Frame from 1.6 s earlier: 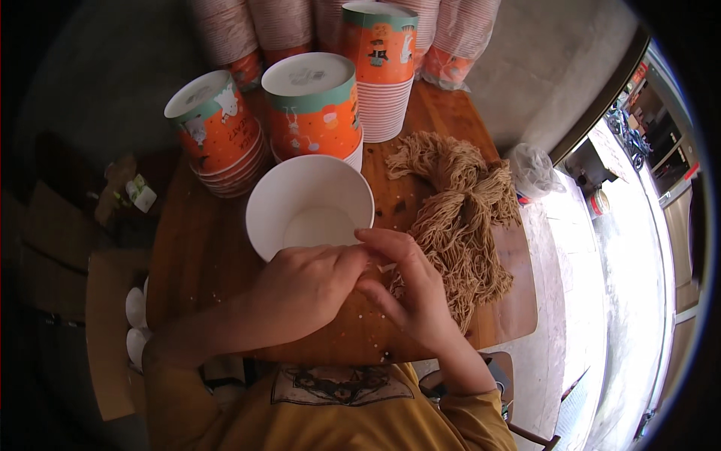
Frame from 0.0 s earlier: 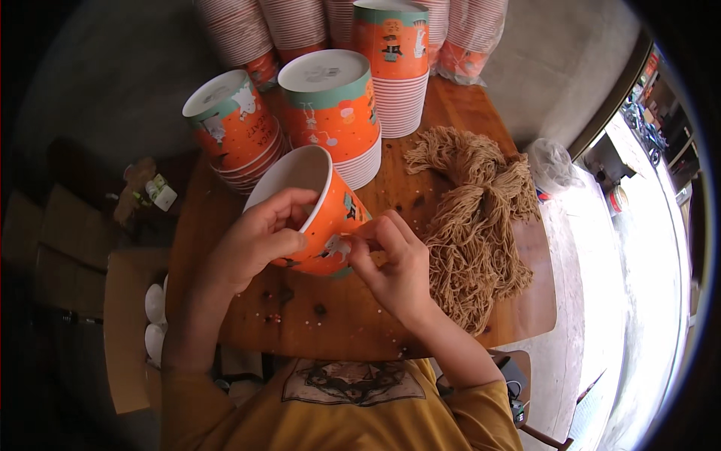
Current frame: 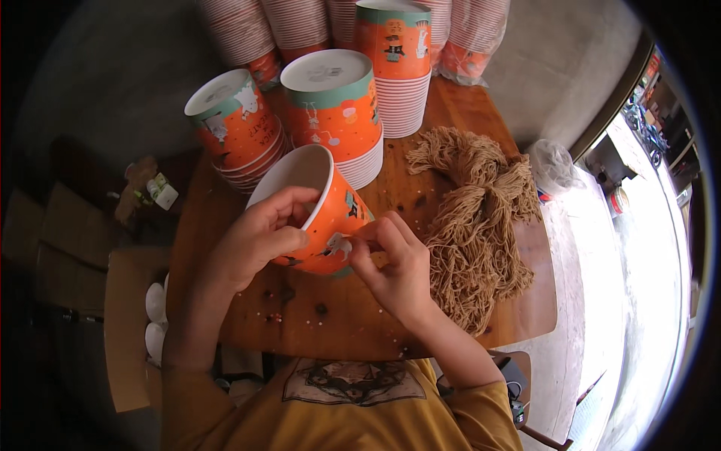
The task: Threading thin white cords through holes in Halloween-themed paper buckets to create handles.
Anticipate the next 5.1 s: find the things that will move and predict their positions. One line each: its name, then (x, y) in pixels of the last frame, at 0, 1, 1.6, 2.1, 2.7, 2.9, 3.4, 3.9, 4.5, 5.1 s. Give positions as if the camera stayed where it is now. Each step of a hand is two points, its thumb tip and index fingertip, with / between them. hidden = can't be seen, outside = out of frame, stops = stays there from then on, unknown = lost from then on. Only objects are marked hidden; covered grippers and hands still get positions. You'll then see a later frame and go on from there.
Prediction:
orange Halloween paper bucket: (313, 211) (318, 222) (315, 227) (315, 227) (301, 228) (327, 219) stops
thin pale twine cord: (347, 237) (371, 237) (361, 244) (355, 239) (347, 235) (345, 233) (357, 229) (375, 230) (394, 240) (398, 224)
left hand: (307, 233)/(322, 195) (341, 263)/(353, 211) (333, 261)/(348, 226) (339, 258)/(354, 225) (351, 244)/(346, 241) (325, 227)/(320, 218) (350, 237)/(361, 226) (367, 240)/(370, 246) (385, 247)/(388, 251) (384, 236)/(386, 248)
right hand: (359, 245)/(363, 240) (374, 246)/(382, 242) (368, 244)/(377, 237) (367, 244)/(369, 238) (367, 254)/(369, 246) (380, 243)/(385, 226) (358, 240)/(357, 235) (390, 217)/(385, 223) (405, 206)/(394, 203) (382, 260)/(396, 256)

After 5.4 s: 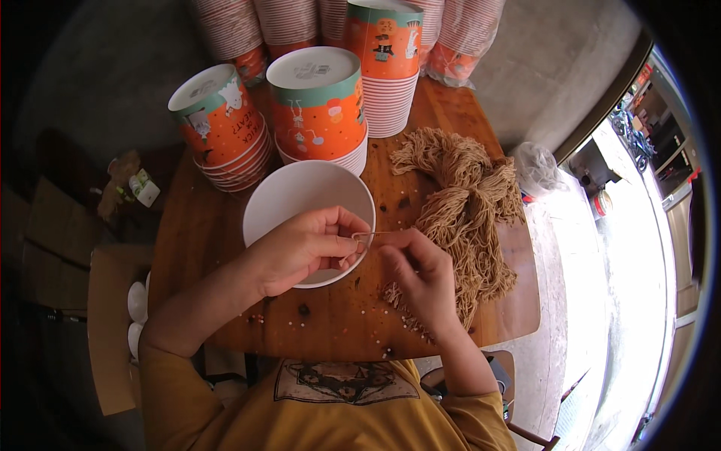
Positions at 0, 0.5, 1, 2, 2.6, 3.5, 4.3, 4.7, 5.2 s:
thin pale twine cord: (370, 235) (373, 244) (371, 245) (363, 253) (364, 249) (371, 242) (376, 249) (374, 252) (368, 260)
left hand: (354, 241)/(365, 233) (365, 254)/(373, 230) (366, 255)/(377, 223) (359, 250)/(352, 241) (361, 249)/(354, 240) (365, 246)/(360, 214) (369, 250)/(361, 224) (370, 257)/(367, 228) (355, 262)/(357, 256)
right hand: (381, 253)/(382, 244) (384, 247)/(395, 243) (378, 256)/(387, 245) (372, 259)/(378, 252) (370, 263)/(378, 254) (393, 260)/(386, 244) (389, 249)/(381, 252) (380, 258)/(385, 257) (381, 263)/(386, 259)

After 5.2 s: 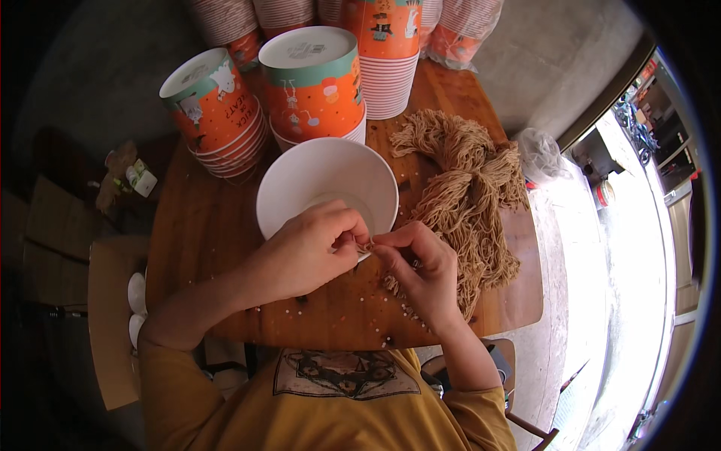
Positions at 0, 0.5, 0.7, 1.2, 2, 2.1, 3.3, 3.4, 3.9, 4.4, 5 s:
thin pale twine cord: (366, 246) (370, 246) (369, 246) (363, 246) (371, 254) (371, 254) (314, 230) (315, 228) (339, 207) (333, 198) (323, 172)
left hand: (352, 248)/(354, 242) (359, 251)/(355, 244) (357, 244)/(352, 238) (356, 248)/(350, 239) (349, 246)/(340, 243) (348, 245)/(340, 242) (289, 253)/(285, 249) (298, 245)/(294, 242) (296, 246)/(290, 242) (296, 264)/(301, 257) (230, 202)/(234, 200)
right hand: (379, 250)/(385, 245) (379, 253)/(384, 246) (381, 253)/(386, 247) (371, 255)/(381, 242) (385, 274)/(391, 269) (383, 275)/(390, 271) (329, 220)/(339, 218) (329, 219)/(339, 217) (359, 193)/(372, 196) (347, 192)/(358, 189) (466, 154)/(426, 152)

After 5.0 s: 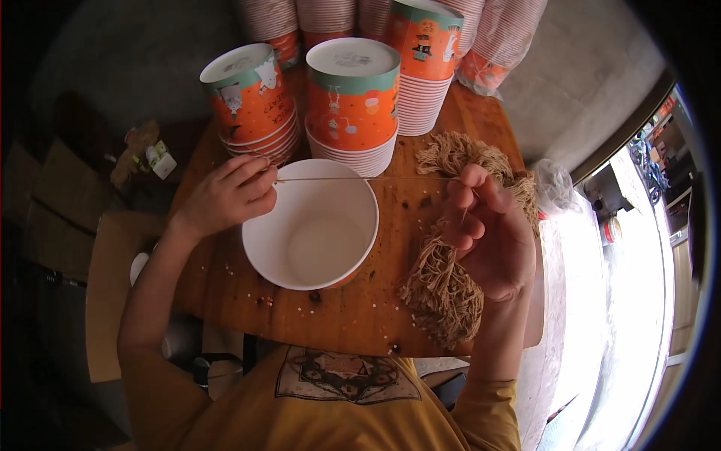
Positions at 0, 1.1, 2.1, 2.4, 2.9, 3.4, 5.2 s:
orange Halloween paper bucket: (310, 224) (310, 224) (306, 214) (306, 210) (307, 209) (315, 210) (309, 222)
thin pale twine cord: (360, 178) (390, 235) (359, 257) (343, 259) (340, 258) (340, 263) (368, 244)
left hand: (260, 194)/(264, 193) (334, 262)/(328, 263) (315, 244)/(311, 234) (309, 240)/(313, 222) (307, 234)/(311, 226) (323, 239)/(327, 229) (359, 247)/(354, 241)
right hand: (495, 178)/(460, 172) (432, 217)/(431, 211) (370, 263)/(372, 254) (354, 267)/(354, 257) (351, 265)/(350, 252) (350, 277)/(350, 266) (369, 257)/(374, 258)

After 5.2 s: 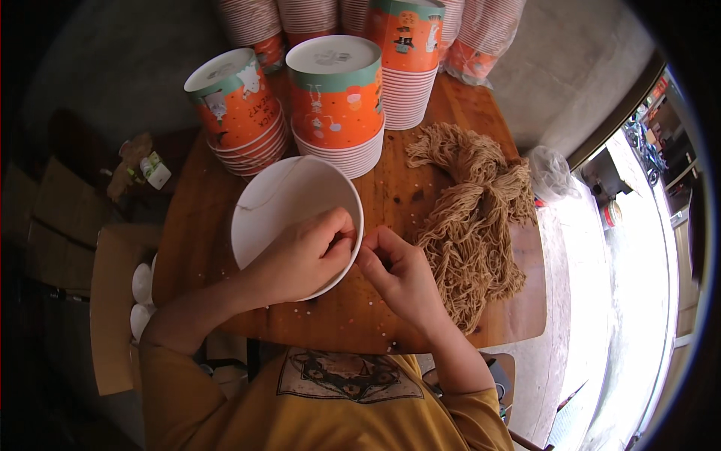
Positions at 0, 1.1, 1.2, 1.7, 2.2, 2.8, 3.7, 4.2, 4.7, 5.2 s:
orange Halloween paper bucket: (296, 223) (335, 219) stops
thin pale twine cord: (358, 241) (348, 225) (356, 221) (347, 222) (362, 220) (383, 251) (390, 236) (395, 233) (396, 234) (367, 258)
left hand: (349, 245)/(344, 239) (366, 245)/(365, 244) (362, 245)/(360, 244) (316, 194)/(317, 195) (357, 230)/(352, 233) (379, 244)/(380, 245) (387, 244)/(391, 253) (391, 243)/(393, 250) (390, 239)/(391, 250) (388, 240)/(397, 244)
right hand: (359, 254)/(365, 255) (362, 228)/(352, 223) (366, 232)/(360, 225) (357, 240)/(357, 243) (362, 247)/(365, 242) (401, 264)/(401, 254) (411, 233)/(408, 221) (400, 249)/(407, 236) (412, 246)/(409, 242) (383, 272)/(382, 261)

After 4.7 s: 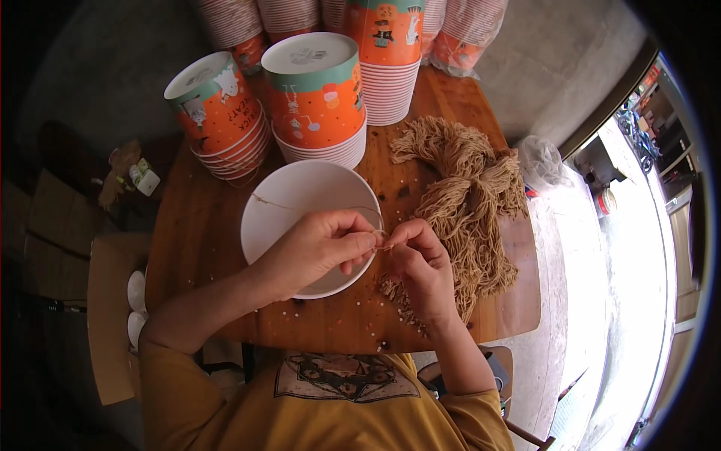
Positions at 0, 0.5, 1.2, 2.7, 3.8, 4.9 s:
thin pale twine cord: (379, 233) (350, 260) (386, 243) (375, 246) stops
left hand: (372, 240)/(375, 250) (370, 240)/(381, 243) (371, 242)/(380, 238) (369, 239)/(377, 235) (361, 254)/(377, 219) (360, 251)/(371, 244)
right hand: (396, 245)/(393, 241) (367, 273)/(366, 262) (401, 244)/(398, 228) (379, 268)/(375, 260) (377, 254)/(387, 247) (379, 249)/(385, 247)

